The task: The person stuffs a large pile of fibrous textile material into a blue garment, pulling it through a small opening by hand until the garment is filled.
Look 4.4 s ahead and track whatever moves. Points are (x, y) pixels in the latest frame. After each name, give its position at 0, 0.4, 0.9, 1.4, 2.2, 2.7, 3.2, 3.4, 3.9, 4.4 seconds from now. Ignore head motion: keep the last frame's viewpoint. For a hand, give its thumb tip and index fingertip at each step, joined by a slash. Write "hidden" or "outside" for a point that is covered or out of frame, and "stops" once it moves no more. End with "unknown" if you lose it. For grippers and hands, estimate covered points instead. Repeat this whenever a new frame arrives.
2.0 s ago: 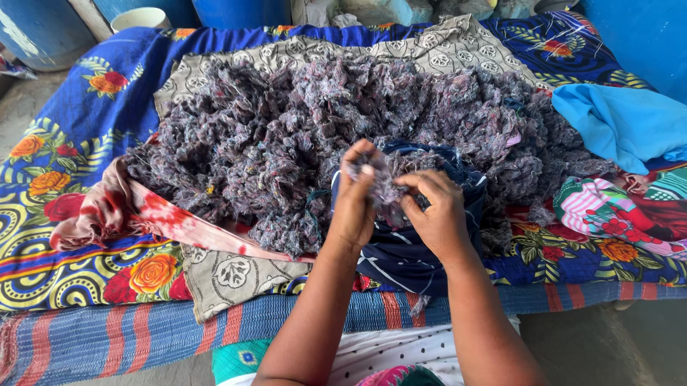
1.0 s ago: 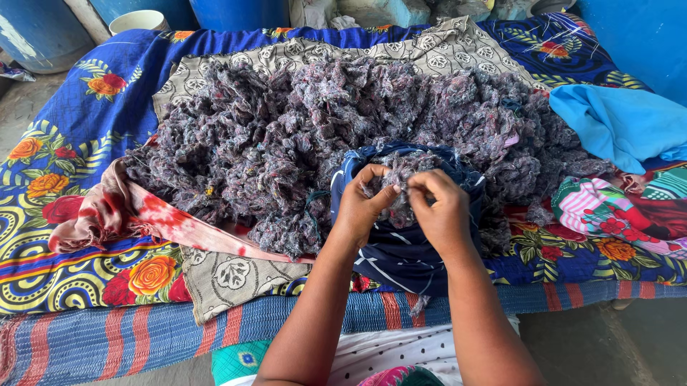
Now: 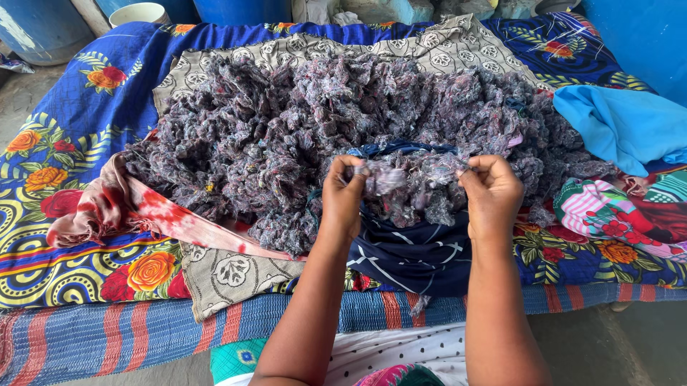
clump of grey-purple fibres: (412, 184) (408, 185) (390, 181) (416, 183) (401, 186) (398, 193) (406, 191) (407, 190) (415, 188) (403, 185)
left hand: (367, 168)/(362, 165) (371, 173)/(369, 169) (356, 166)/(357, 165) (407, 215)/(404, 182) (393, 183)/(386, 187) (390, 181)/(391, 174) (394, 185)/(391, 185) (405, 195)/(398, 189) (393, 184)/(392, 179) (399, 187)/(393, 178)
right hand: (460, 170)/(467, 163) (438, 176)/(442, 166) (389, 213)/(396, 192) (431, 178)/(437, 168) (408, 183)/(413, 179) (415, 190)/(416, 176) (428, 180)/(431, 174) (411, 187)/(416, 182) (445, 170)/(453, 170) (409, 187)/(413, 182)

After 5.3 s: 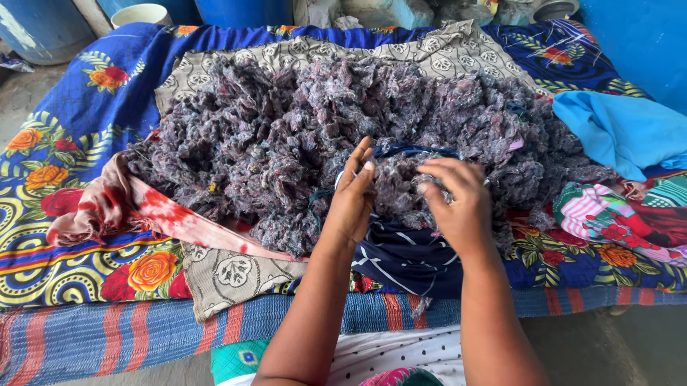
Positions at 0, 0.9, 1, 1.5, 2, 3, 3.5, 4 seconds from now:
clump of grey-purple fibres: (401, 188) (414, 192) (410, 189) (413, 185) (416, 186) (415, 191) (419, 190) (406, 182)
left hand: (370, 166)/(366, 140) (391, 181)/(389, 172) (389, 178)/(386, 170) (416, 195)/(409, 181) (387, 178)/(387, 176) (413, 197)/(406, 189) (395, 186)/(394, 186) (389, 169)/(392, 153)
right hand: (423, 185)/(424, 169) (448, 180)/(445, 173) (431, 186)/(429, 175) (428, 187)/(431, 181) (446, 180)/(448, 178) (427, 190)/(431, 178) (447, 187)/(453, 175) (410, 209)/(407, 175)

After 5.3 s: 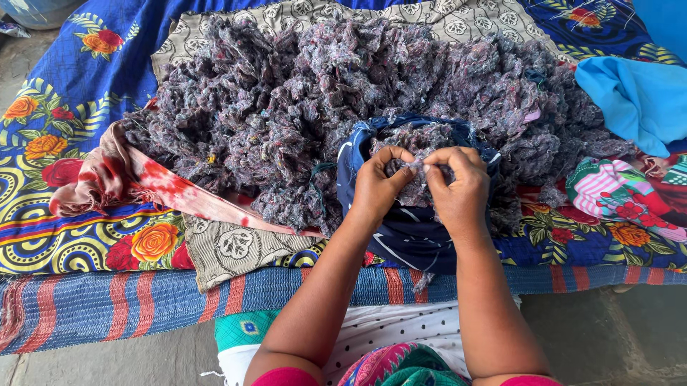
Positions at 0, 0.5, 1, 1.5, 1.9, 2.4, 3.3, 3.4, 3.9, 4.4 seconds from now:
clump of grey-purple fibres: (416, 164) (421, 162) (424, 165) (421, 164) (419, 159) (428, 166) (410, 157) (415, 158) (407, 161) (402, 152)
left hand: (415, 171)/(411, 164) (412, 164)/(407, 149) (420, 171)/(416, 166) (409, 168)/(404, 141) (422, 175)/(408, 135) (399, 164)/(388, 138) (400, 163)/(387, 143) (395, 161)/(383, 141) (390, 157)/(379, 142) (388, 149)/(385, 115)
right hand: (430, 165)/(432, 161) (435, 161)/(441, 153) (441, 161)/(445, 157) (443, 160)/(443, 146) (428, 164)/(428, 157) (463, 148)/(468, 141) (424, 153)/(427, 150) (439, 143)/(442, 140) (424, 146)/(425, 143) (394, 167)/(396, 148)

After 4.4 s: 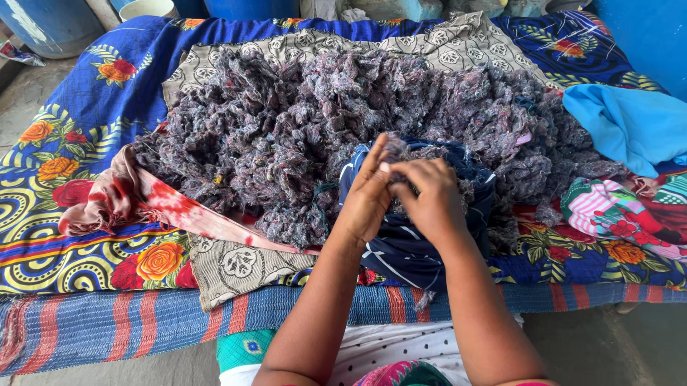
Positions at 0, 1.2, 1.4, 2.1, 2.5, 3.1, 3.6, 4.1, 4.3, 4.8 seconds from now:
clump of grey-purple fibres: (399, 172) (425, 191) (410, 184) (432, 201) (411, 172) (433, 172) (411, 192) (421, 190) (438, 200) (411, 192)
left hand: (386, 168)/(383, 137) (395, 173)/(395, 167) (403, 174)/(405, 171) (410, 173)/(410, 141) (417, 234)/(416, 213) (449, 249)/(447, 231) (374, 202)/(361, 189) (383, 188)/(377, 180) (405, 180)/(408, 162) (454, 223)/(460, 192)
right hand: (392, 185)/(394, 168) (450, 163)/(451, 155) (411, 176)/(414, 166) (443, 224)/(427, 161) (433, 190)/(410, 134) (432, 218)/(417, 201) (425, 240)/(398, 223) (428, 236)/(406, 204) (472, 195)/(465, 163) (498, 184)/(504, 161)

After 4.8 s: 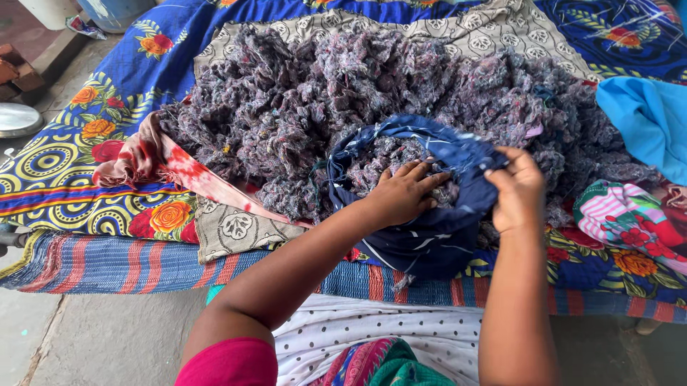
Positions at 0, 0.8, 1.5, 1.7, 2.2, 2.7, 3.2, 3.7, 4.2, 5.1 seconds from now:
navy checked garment: (416, 220) (428, 218) (441, 200) (430, 196) (421, 194) (431, 172) (424, 183) (414, 178) (412, 171) (415, 113)
clump of grey-purple fibres: (395, 172) (432, 186) hidden hidden hidden hidden hidden hidden hidden hidden
left hand: (436, 207)/(448, 176) (455, 154)/(470, 139) (474, 79)/(475, 66) (461, 69)/(455, 63) (369, 96)/(360, 107) (366, 65)/(381, 72) (390, 82)/(389, 75) (400, 49)/(406, 44) (355, 30)/(361, 30) outside
right hand: (486, 171)/(496, 147) (519, 163)/(505, 156) (473, 120)/(490, 71) (480, 108)/(486, 76) (529, 102)/(529, 82) (533, 88)/(520, 90) (486, 140)/(495, 125) (440, 124)/(429, 123) (476, 108)/(474, 96) outside

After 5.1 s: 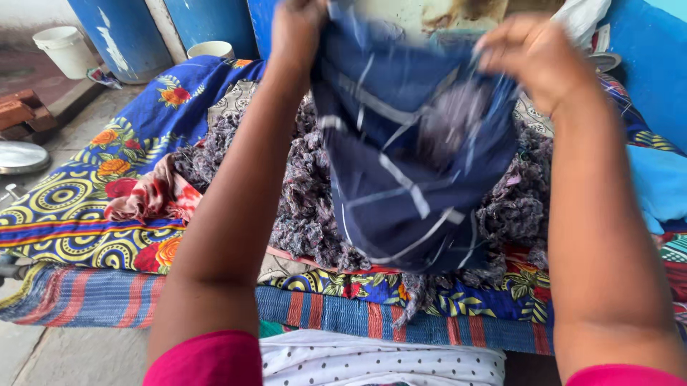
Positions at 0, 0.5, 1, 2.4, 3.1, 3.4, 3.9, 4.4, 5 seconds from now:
navy checked garment: (408, 155) (406, 226) (408, 217) (404, 210) (394, 207) (396, 211) (396, 214) (400, 205) (417, 197)
small wad of grey-purple fibres: hidden hidden hidden (409, 210) (390, 217) hidden hidden hidden hidden
stringy tuft of grey-purple fibres: hidden hidden hidden hidden (455, 243) (442, 163) (389, 209) (390, 216) hidden
left hand: (326, 13)/(326, 18) (449, 142)/(447, 118) (429, 109)/(427, 107) (417, 69)/(415, 71) (393, 75)/(391, 76) (402, 81)/(400, 80) (405, 83)/(404, 81) (418, 75)/(416, 75) (389, 106)/(380, 94)
right hand: (486, 65)/(484, 48) (459, 133)/(454, 109) (480, 139)/(479, 135) (439, 197)/(418, 186) (458, 218)/(456, 190) (491, 94)/(497, 88) (403, 178)/(398, 171) (423, 141)/(438, 104) (490, 100)/(490, 89)

